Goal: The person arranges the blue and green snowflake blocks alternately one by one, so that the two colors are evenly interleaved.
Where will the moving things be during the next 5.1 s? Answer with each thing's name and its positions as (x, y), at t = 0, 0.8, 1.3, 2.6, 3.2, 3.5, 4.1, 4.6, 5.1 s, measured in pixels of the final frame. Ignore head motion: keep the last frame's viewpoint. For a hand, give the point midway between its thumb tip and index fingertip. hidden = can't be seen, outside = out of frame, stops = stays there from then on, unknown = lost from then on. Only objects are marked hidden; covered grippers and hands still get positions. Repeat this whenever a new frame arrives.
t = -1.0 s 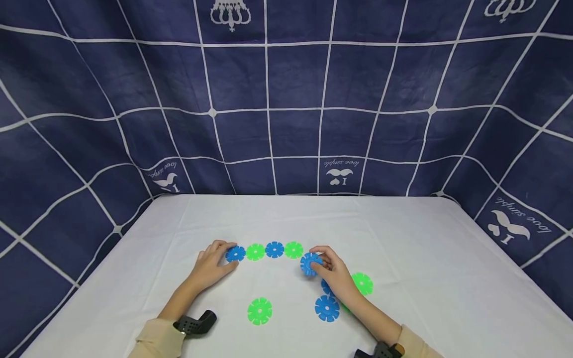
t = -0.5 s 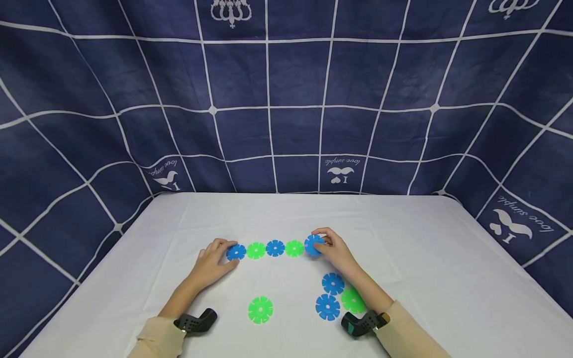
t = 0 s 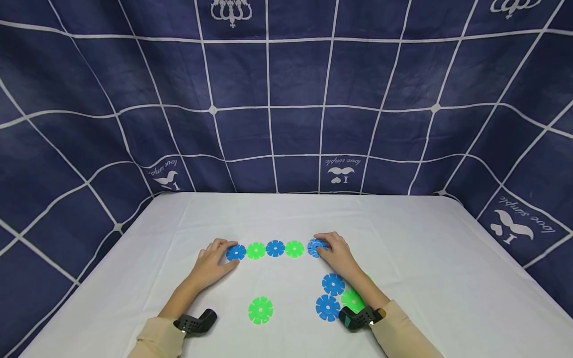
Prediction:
green snowflake block: (261, 310) (261, 310) (261, 310) (261, 310) (261, 310) (261, 310) (260, 312) (265, 307) (295, 269)
right hand: (313, 244) (308, 254) (306, 254) (307, 254) (277, 273) (254, 308) (251, 317) (257, 312) (286, 269)

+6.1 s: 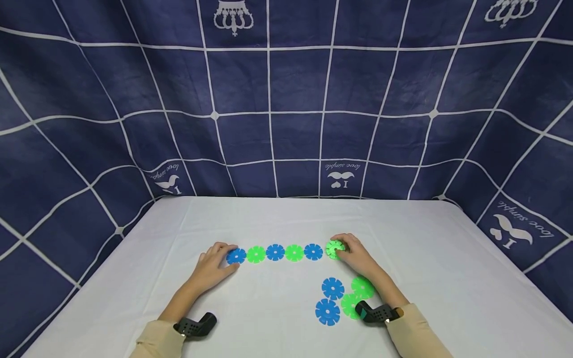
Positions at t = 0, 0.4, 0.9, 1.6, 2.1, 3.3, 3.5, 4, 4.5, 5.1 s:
blue snowflake block: (333, 288) (333, 288) (333, 288) (333, 288) (333, 288) (333, 288) (333, 288) (336, 286) (338, 282) (355, 257)
right hand: (331, 248) (330, 250) (328, 255) (327, 253) (331, 240) (332, 289) (333, 291) (336, 288) (340, 279) (355, 259)

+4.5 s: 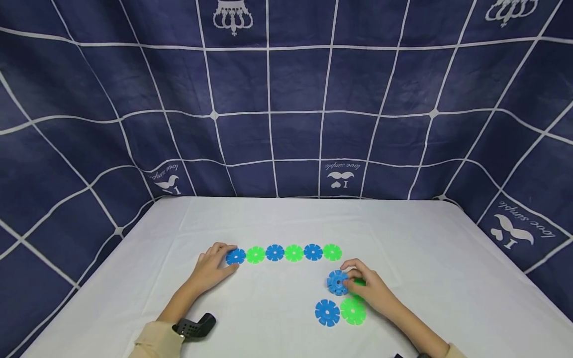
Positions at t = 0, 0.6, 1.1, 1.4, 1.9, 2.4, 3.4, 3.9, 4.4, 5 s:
blue snowflake block: (338, 282) (355, 257) (365, 253) stops
right hand: (340, 279) (355, 259) (365, 255) (366, 256) (367, 256) (367, 257) (361, 266) (364, 266) stops

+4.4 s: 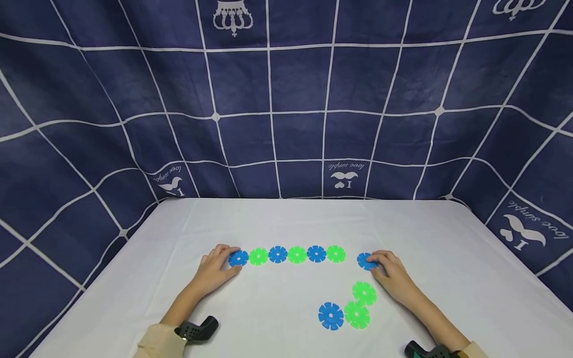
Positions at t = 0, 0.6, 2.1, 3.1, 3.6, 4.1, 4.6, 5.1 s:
blue snowflake block: (367, 261) (367, 259) (369, 257) (365, 254) (361, 253) (359, 253) stops
right hand: (369, 269) (371, 266) (367, 267) (366, 267) (364, 267) (361, 268) stops

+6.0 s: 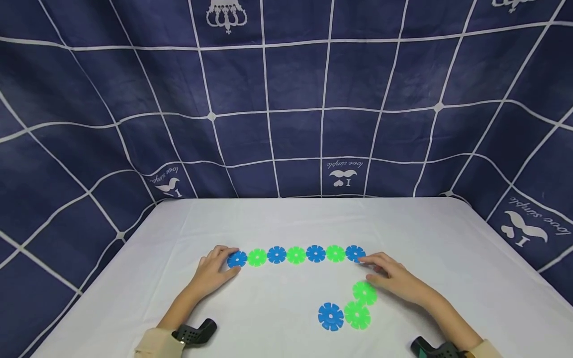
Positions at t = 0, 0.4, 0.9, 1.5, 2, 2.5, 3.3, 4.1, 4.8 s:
green snowflake block: (365, 292) (365, 292) (365, 292) (365, 290) (368, 275) (379, 258) (383, 252) stops
right hand: (362, 272) (363, 289) (363, 293) (362, 293) (368, 273) (381, 261) (384, 259) (382, 261) (380, 261)

